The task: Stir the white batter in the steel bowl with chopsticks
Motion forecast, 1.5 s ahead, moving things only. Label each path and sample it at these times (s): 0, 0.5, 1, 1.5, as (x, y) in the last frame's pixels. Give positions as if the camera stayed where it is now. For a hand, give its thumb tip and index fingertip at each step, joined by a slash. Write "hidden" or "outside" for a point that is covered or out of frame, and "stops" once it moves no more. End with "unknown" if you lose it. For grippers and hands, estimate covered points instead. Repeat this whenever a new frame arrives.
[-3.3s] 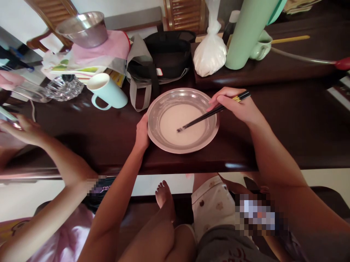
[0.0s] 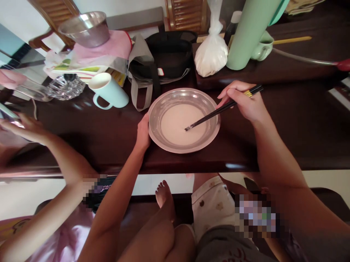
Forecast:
pair of black chopsticks with gold bands: (224, 108) (212, 109) (219, 105) (226, 107)
right hand: (224, 90)/(217, 98) (218, 95)/(212, 102) (222, 91)/(216, 99) (226, 88)/(219, 97)

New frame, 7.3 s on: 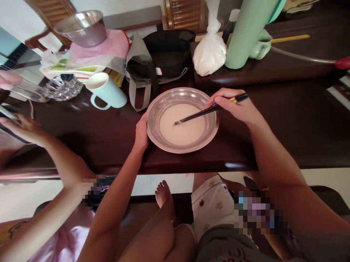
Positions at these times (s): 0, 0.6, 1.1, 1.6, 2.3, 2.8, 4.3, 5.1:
pair of black chopsticks with gold bands: (211, 110) (228, 105) (217, 111) (205, 113) (221, 108) (211, 113) (216, 112) (209, 113)
right hand: (218, 96)/(213, 103) (226, 89)/(219, 96) (220, 95)/(214, 101) (213, 103)/(207, 109) (224, 92)/(216, 99) (216, 99)/(211, 106) (219, 94)/(212, 96) (216, 97)/(209, 100)

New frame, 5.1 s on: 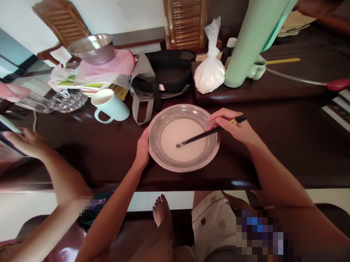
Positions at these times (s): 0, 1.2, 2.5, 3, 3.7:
pair of black chopsticks with gold bands: (211, 132) (211, 126) (229, 125) (213, 131) (218, 131)
right hand: (218, 117)/(211, 119) (218, 117)/(212, 119) (228, 109)/(219, 114) (219, 118)/(212, 122) (221, 116)/(215, 120)

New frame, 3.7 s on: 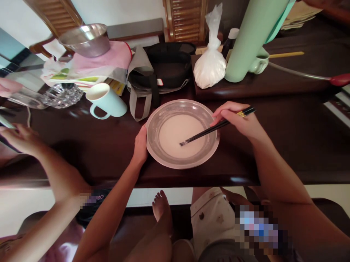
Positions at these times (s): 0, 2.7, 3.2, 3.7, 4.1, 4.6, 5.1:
pair of black chopsticks with gold bands: (217, 127) (224, 119) (218, 127) (216, 118) (223, 119) (217, 127) (218, 119)
right hand: (220, 111)/(214, 116) (226, 105)/(218, 111) (221, 111)/(214, 116) (220, 111)/(214, 115) (225, 107)/(218, 112) (220, 112)/(213, 117) (222, 109)/(215, 114)

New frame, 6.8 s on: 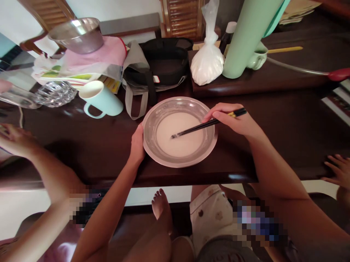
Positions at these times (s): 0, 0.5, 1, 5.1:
pair of black chopsticks with gold bands: (209, 124) (219, 112) (215, 123) (222, 119)
right hand: (214, 113)/(209, 119) (219, 107)/(213, 114) (220, 110)/(212, 124) (220, 104)/(215, 112)

